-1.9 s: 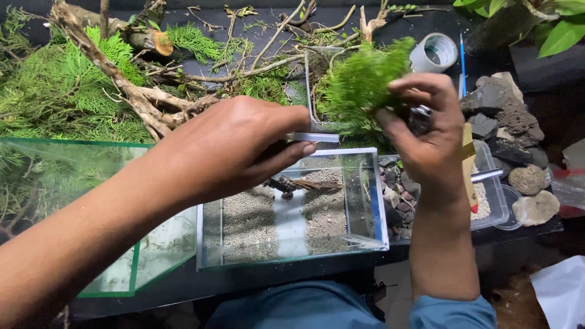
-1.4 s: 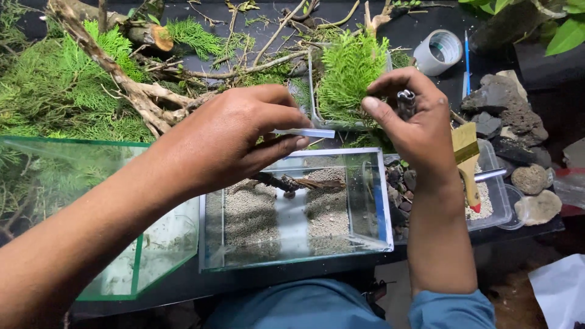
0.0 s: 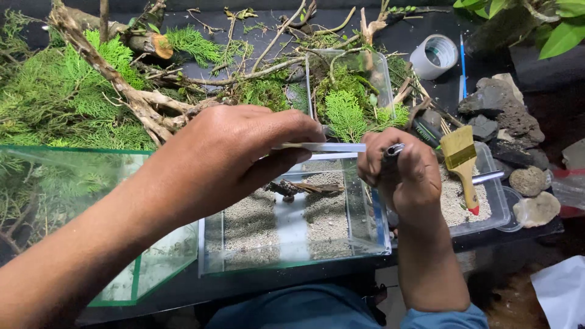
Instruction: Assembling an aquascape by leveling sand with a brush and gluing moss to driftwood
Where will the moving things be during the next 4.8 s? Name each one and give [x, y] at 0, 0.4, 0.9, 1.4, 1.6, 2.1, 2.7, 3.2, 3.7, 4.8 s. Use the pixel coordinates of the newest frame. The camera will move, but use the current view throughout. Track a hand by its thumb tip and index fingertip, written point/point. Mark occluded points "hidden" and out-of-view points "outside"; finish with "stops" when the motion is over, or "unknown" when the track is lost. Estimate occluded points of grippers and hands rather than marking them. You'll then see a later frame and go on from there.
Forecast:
translucent hot glue stick: [322, 147] [308, 111] [306, 127] [318, 161] [317, 153] [287, 173] [298, 161] [303, 162] [304, 161] [309, 169]
lighter: [391, 157] [379, 149] [363, 166] [361, 170] [366, 153] [344, 162] [348, 167] [343, 173] [345, 175] [338, 176]
left hand: [300, 155]/[314, 140] [305, 136]/[305, 130] [309, 144]/[304, 106] [296, 136]/[290, 143] [269, 153]/[280, 151] [258, 171]/[259, 161] [277, 170]/[277, 160] [281, 171]/[284, 162] [281, 169]/[283, 161] [280, 176]/[289, 165]
right hand: [406, 147]/[376, 170] [355, 159]/[355, 160] [321, 168]/[321, 161] [324, 173]/[328, 161] [335, 173]/[344, 137] [337, 173]/[319, 164] [350, 147]/[340, 175] [342, 152]/[339, 183] [345, 156]/[343, 183] [338, 157]/[334, 188]

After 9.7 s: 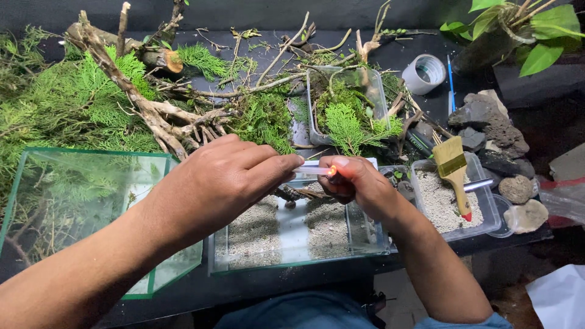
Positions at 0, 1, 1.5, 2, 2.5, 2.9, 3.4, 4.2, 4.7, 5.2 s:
translucent hot glue stick: [310, 170] [304, 166] [296, 162] [287, 163] [260, 167] [251, 179] [252, 186] [261, 189] stops
lighter: [336, 178] [336, 167] [431, 98] [421, 123] [412, 146] stops
green conifer sprig: [356, 129] [356, 129] [356, 129] [356, 129] [345, 130] [352, 103] [385, 87] [370, 97] [342, 111] [316, 119]
left hand: [280, 175]/[294, 162] [276, 172]/[291, 158] [272, 167]/[278, 155] [264, 169]/[270, 156] [231, 171]/[226, 176] [222, 182]/[214, 186] [225, 187]/[215, 192] [238, 190]/[237, 194] [236, 188]/[232, 193] [233, 191]/[229, 193]
right hand: [335, 161]/[335, 190] [342, 145]/[326, 164] [433, 103]/[432, 97] [404, 133]/[403, 123] [352, 147]/[355, 136] [362, 119]/[363, 111] [387, 102]/[390, 90] [373, 117]/[378, 95] [348, 131]/[350, 110] [327, 137]/[326, 122]

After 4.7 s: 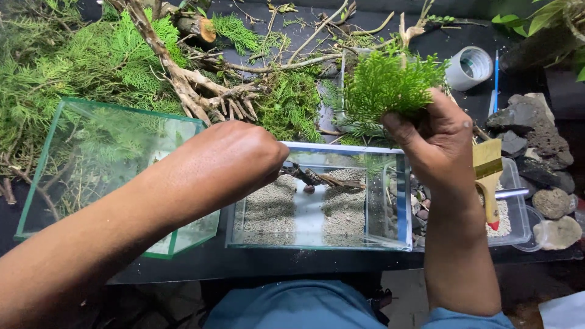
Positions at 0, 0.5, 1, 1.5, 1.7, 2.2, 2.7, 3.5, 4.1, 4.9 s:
translucent hot glue stick: [286, 165] [285, 167] [285, 167] [285, 166] [287, 165] [287, 165] [283, 165] [280, 160] [271, 163] [273, 177]
green conifer sprig: [391, 89] [363, 94] [353, 97] [350, 99] [347, 102] [340, 110] [329, 116] [323, 122] [302, 118] [276, 116]
left hand: [259, 164]/[255, 169] [256, 167]/[252, 168] [255, 166]/[249, 169] [255, 165]/[255, 167] [256, 163]/[258, 165] [255, 163]/[258, 164] [252, 164]/[256, 164] [246, 161]/[243, 163] [237, 160]/[223, 166] [242, 171]/[232, 174]
right hand: [385, 116]/[390, 94] [363, 120]/[363, 104] [354, 123]/[356, 112] [352, 126]/[352, 118] [351, 127]/[351, 120] [343, 140]/[345, 141] [332, 144]/[336, 139] [322, 148]/[324, 146] [299, 150]/[333, 160] [283, 151]/[297, 153]

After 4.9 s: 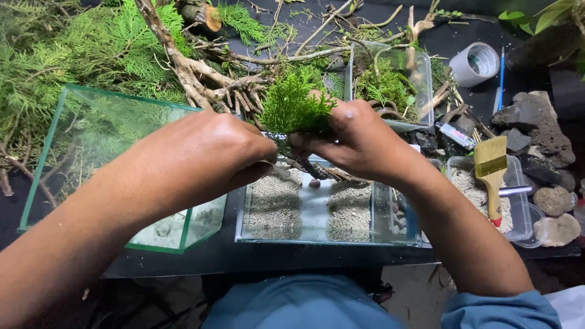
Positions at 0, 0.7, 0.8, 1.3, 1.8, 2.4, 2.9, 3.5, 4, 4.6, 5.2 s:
green conifer sprig: [294, 108] [280, 120] [280, 119] [277, 125] [312, 120] [317, 130] [322, 134] stops
right hand: [293, 145]/[307, 147] [293, 150]/[301, 142] [291, 149]/[303, 143] [291, 145]/[295, 143] [312, 152]/[314, 131] [309, 157]/[309, 133] [318, 156]/[314, 134] [316, 158]/[314, 148] stops

